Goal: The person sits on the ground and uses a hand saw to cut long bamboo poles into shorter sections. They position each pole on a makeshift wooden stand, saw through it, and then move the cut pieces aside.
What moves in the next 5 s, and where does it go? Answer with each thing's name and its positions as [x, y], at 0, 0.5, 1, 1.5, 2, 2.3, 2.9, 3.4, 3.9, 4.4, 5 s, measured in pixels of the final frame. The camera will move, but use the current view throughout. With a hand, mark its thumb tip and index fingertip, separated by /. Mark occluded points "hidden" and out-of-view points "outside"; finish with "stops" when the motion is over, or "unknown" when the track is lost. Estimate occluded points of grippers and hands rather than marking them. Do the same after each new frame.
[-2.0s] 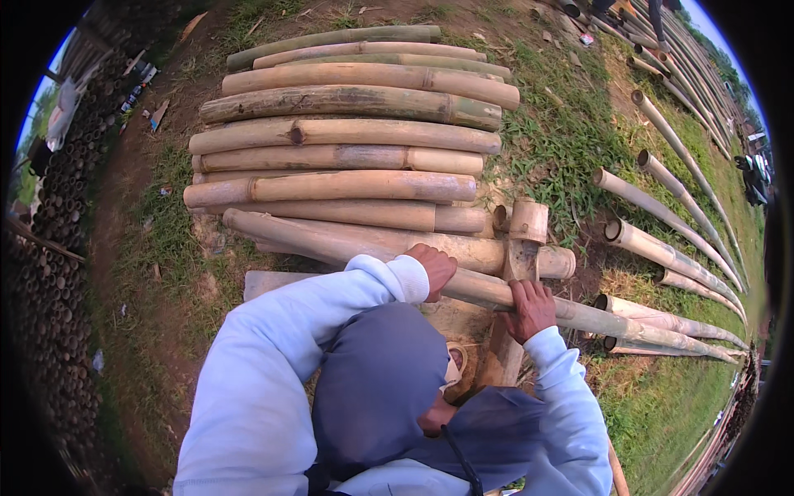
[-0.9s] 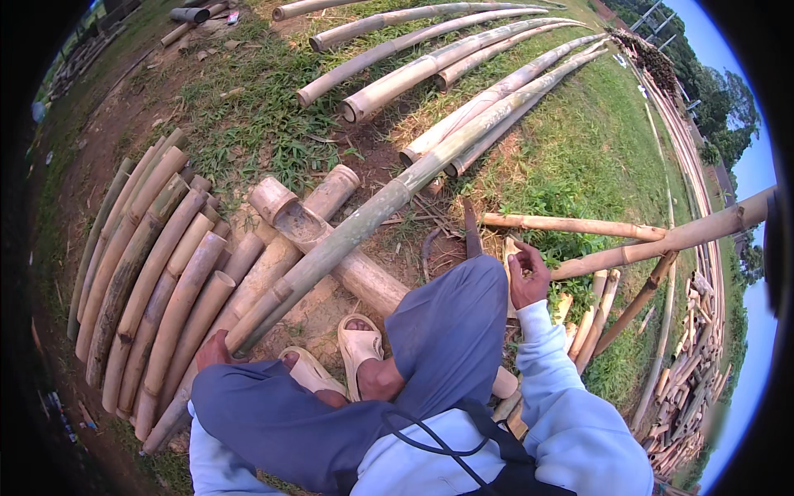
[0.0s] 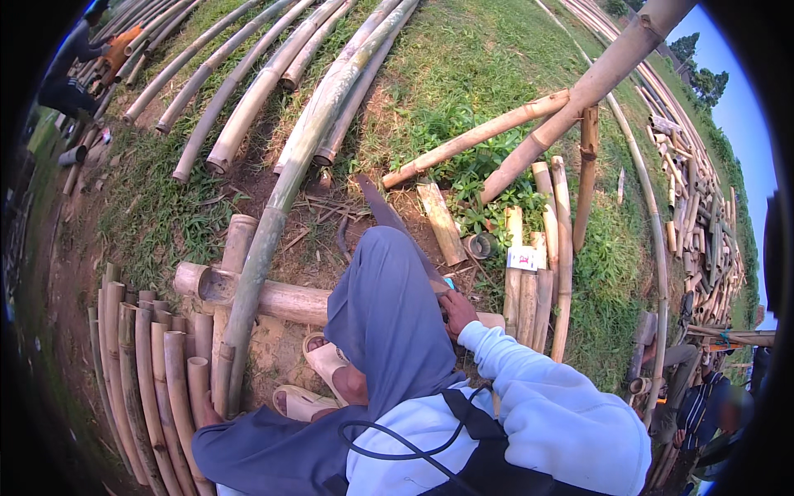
hand saw with dark grip: [397, 229] [383, 211] [395, 178] [279, 278] [286, 287] [278, 313] [286, 330] [287, 330] [288, 328] [295, 333] [250, 306]
long green bamboo pole: [283, 192] [284, 196] [287, 202] [289, 214] [276, 230] [275, 232] [283, 216] [283, 215] [283, 213] [277, 230] [279, 230]
thin tan bamboo measuring stick: [222, 394] [223, 417] [223, 427] [227, 435] [227, 422] [227, 422] [229, 424] [227, 422] [228, 422] [229, 423] [224, 410]
left hand: [233, 409]/[215, 395] [234, 412]/[217, 399] [236, 400]/[221, 386] [247, 402]/[230, 391] [254, 389]/[231, 377] [253, 390]/[229, 375] [257, 388]/[234, 377] [256, 389]/[233, 377] [256, 389]/[232, 377] [253, 391]/[229, 380] [252, 387]/[227, 373]
right hand: [434, 318]/[439, 302] [440, 311]/[440, 294] [451, 312]/[454, 295] [352, 346]/[350, 334] [335, 349]/[332, 335] [339, 369]/[342, 359] [359, 392]/[349, 375] [370, 390]/[361, 376] [373, 389]/[358, 373] [378, 391]/[362, 378] [311, 363]/[309, 356]

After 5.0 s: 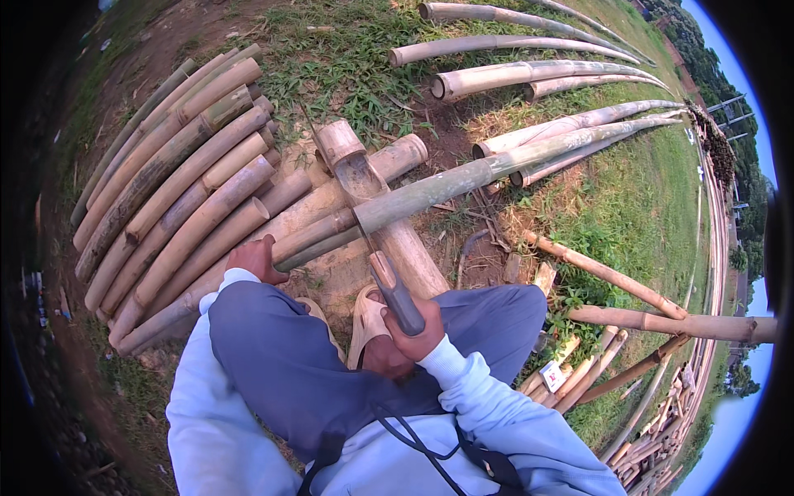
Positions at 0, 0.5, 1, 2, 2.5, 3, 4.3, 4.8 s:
thin tan bamboo measuring stick: [230, 273] [229, 273] [230, 273] [224, 283] [219, 280] [213, 285] [200, 303] [180, 347]
left hand: [280, 279]/[266, 245] [279, 279]/[266, 243] [280, 278]/[268, 242] [278, 281]/[266, 247] [277, 280]/[265, 246] [276, 283]/[264, 248] [270, 284]/[261, 271] [267, 289]/[255, 256]
right hand: [392, 322]/[394, 315] [395, 320]/[399, 316] [400, 326]/[404, 321] [397, 326]/[403, 322] [395, 326]/[395, 314] [397, 327]/[396, 317] [393, 308]/[396, 307] [379, 312]/[382, 300]

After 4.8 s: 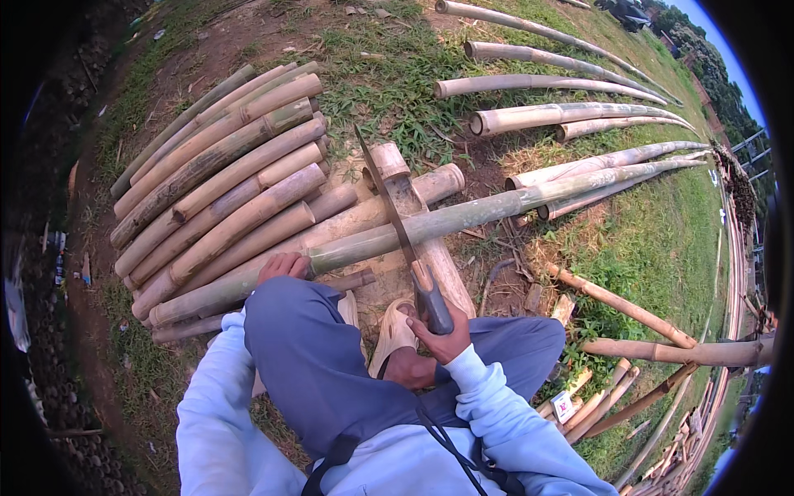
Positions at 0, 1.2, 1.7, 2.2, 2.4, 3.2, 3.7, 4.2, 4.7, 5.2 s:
hand saw with dark grip: [399, 231] [401, 262] [406, 262] [395, 258] [415, 294] [400, 249] [392, 238] [398, 247] stops
left hand: [308, 285]/[303, 252] [338, 273]/[333, 248] [339, 269]/[333, 248] [341, 270]/[336, 247] [336, 274]/[330, 250] [338, 265]/[332, 242] [341, 278]/[335, 251] stops
right hand: [414, 317]/[418, 307] [426, 359]/[432, 341] [428, 361]/[432, 348] [426, 351]/[429, 339] [450, 399]/[452, 379] [420, 335]/[423, 326] [411, 320]/[416, 311] [419, 340]/[423, 328] stops

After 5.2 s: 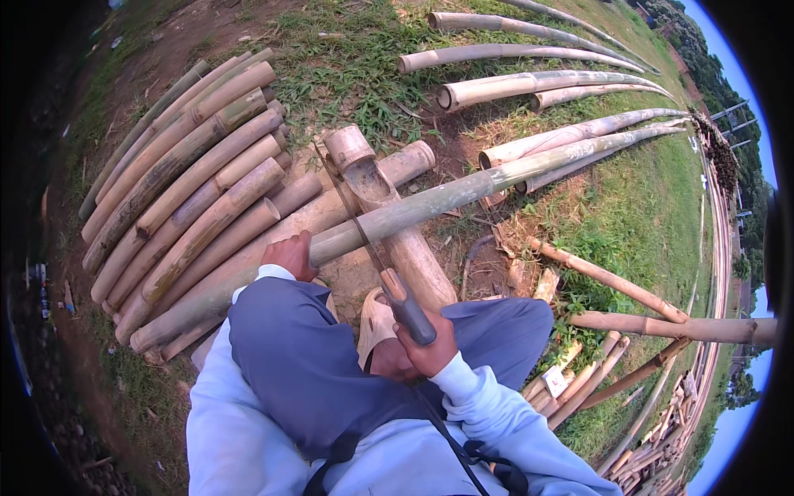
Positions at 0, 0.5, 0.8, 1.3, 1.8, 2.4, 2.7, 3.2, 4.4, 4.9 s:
hand saw with dark grip: [367, 243] [369, 247] [375, 248] [371, 239] [370, 245] [398, 302] [362, 232] [363, 225] [369, 263] [370, 257]
right hand: [405, 338]/[406, 323] [404, 342]/[405, 329] [408, 337]/[408, 325] [399, 329]/[400, 315] [406, 340]/[406, 328] [445, 398]/[442, 381] [391, 317]/[394, 306] [387, 302]/[392, 293] [411, 356]/[409, 339] [406, 348]/[407, 337]

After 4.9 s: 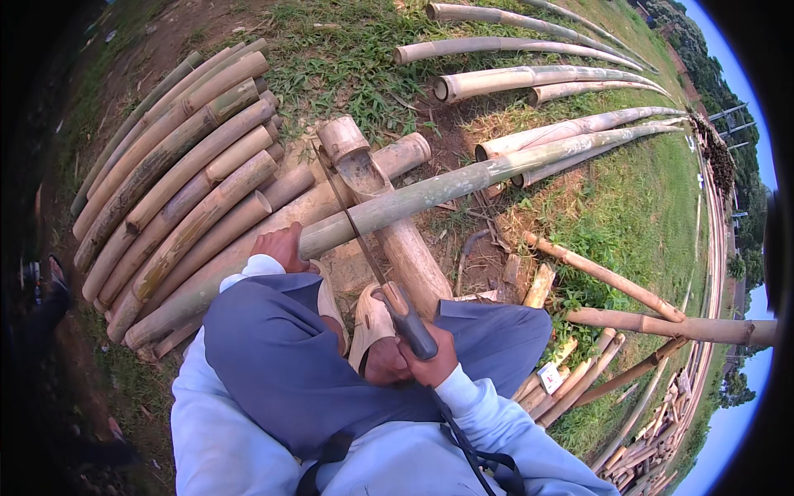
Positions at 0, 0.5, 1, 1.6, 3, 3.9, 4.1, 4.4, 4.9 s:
hand saw with dark grip: [365, 250] [368, 250] [359, 236] [381, 289] [377, 280] [589, 282] [576, 270] [551, 269] [523, 239]
long green bamboo pole: [443, 187] [449, 186] [446, 186] [460, 195] [451, 188] [559, 192] stops
short green bamboo section: hidden hidden hidden hidden hidden [282, 249] [273, 250] [254, 257] [174, 278]
left hand: [314, 270]/[293, 240] [314, 268]/[294, 239] [313, 267]/[293, 236] [309, 264]/[289, 236] [313, 268]/[290, 241] [276, 264]/[263, 234] [266, 261]/[252, 232] [258, 264]/[244, 234] [222, 252]/[209, 218]
right hand: [402, 343]/[403, 332] [401, 342]/[401, 328] [392, 328]/[393, 315] [426, 388]/[423, 373] [420, 370]/[416, 359] [572, 332]/[581, 323] [561, 339]/[571, 330] [536, 328]/[545, 324] [535, 310]/[541, 305]

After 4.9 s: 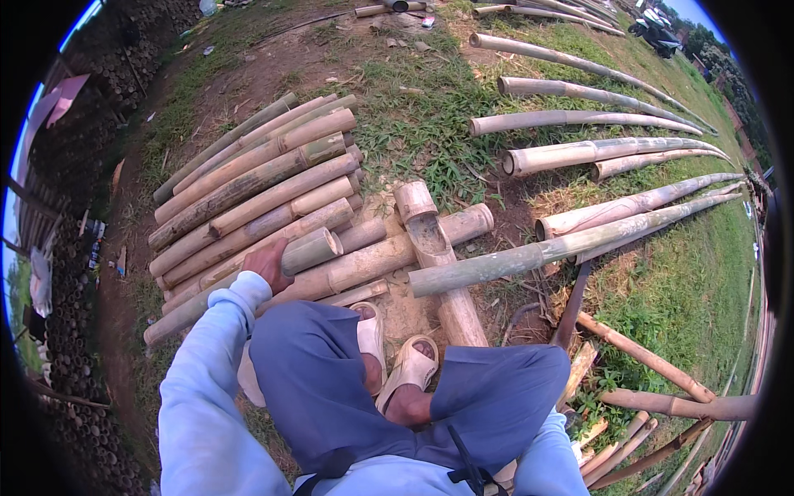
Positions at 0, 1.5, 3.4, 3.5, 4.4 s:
long green bamboo pole: [540, 254] [540, 254] [507, 248] [497, 252] [434, 294]
short green bamboo section: [242, 283] [328, 128] stops
left hand: [289, 277]/[283, 245] [463, 164]/[467, 151] [304, 306]/[312, 285] [300, 310]/[308, 289] [328, 333]/[314, 306]
right hand: [570, 383]/[577, 378] [540, 374]/[564, 355] [538, 378]/[558, 361] [538, 378]/[558, 361] [429, 277]/[426, 266]

